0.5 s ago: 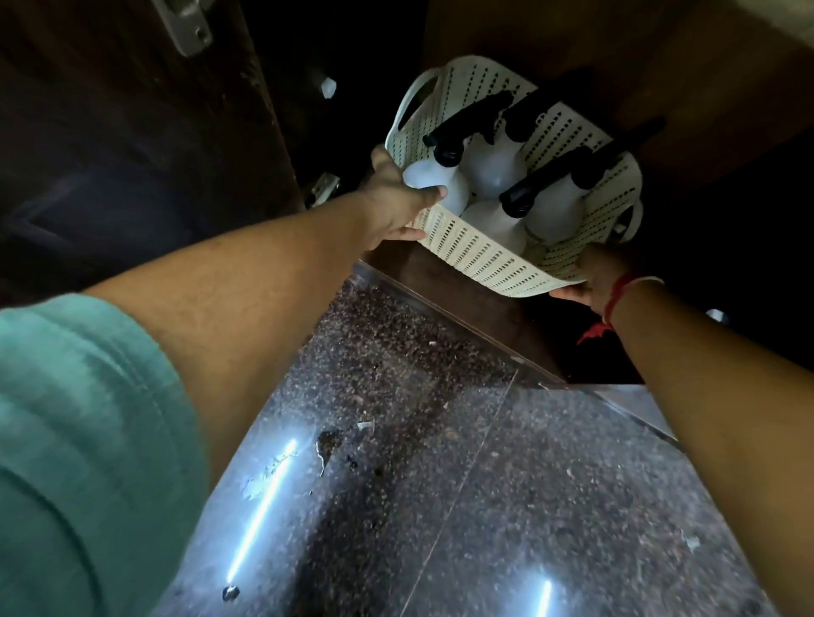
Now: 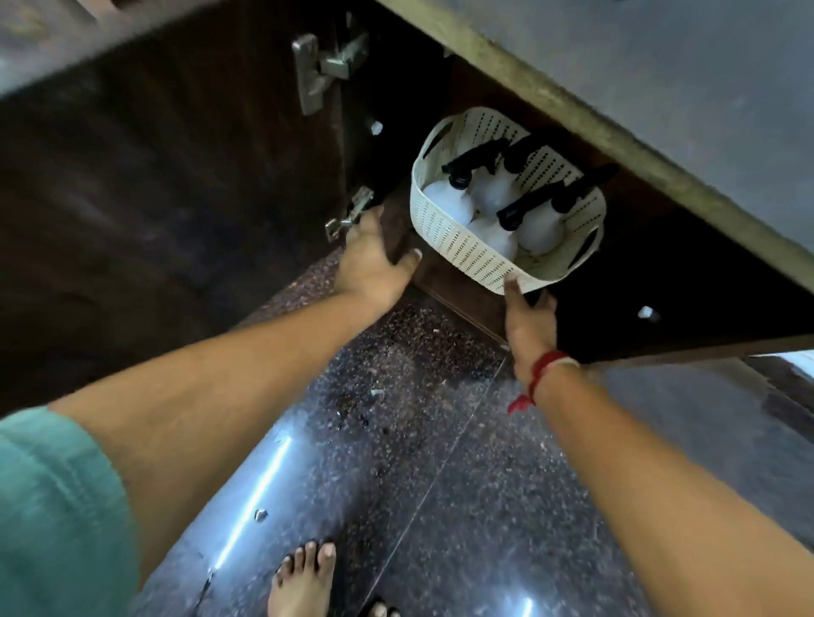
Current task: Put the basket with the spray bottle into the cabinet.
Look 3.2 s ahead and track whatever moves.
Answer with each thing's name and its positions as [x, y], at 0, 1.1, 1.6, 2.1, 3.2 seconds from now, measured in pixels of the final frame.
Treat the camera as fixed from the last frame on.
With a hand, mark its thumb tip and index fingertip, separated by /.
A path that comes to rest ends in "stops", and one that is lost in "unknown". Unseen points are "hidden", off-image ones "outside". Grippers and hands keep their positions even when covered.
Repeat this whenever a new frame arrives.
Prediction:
dark brown cabinet door: [165, 204] [137, 278] [194, 361] [382, 331] [437, 205]
left hand: [416, 250]/[378, 204] outside outside [487, 506]/[421, 515] [665, 325]/[616, 268]
right hand: [509, 275]/[540, 289] outside outside/[87, 238] [369, 349]/[342, 297] [638, 207]/[643, 73]

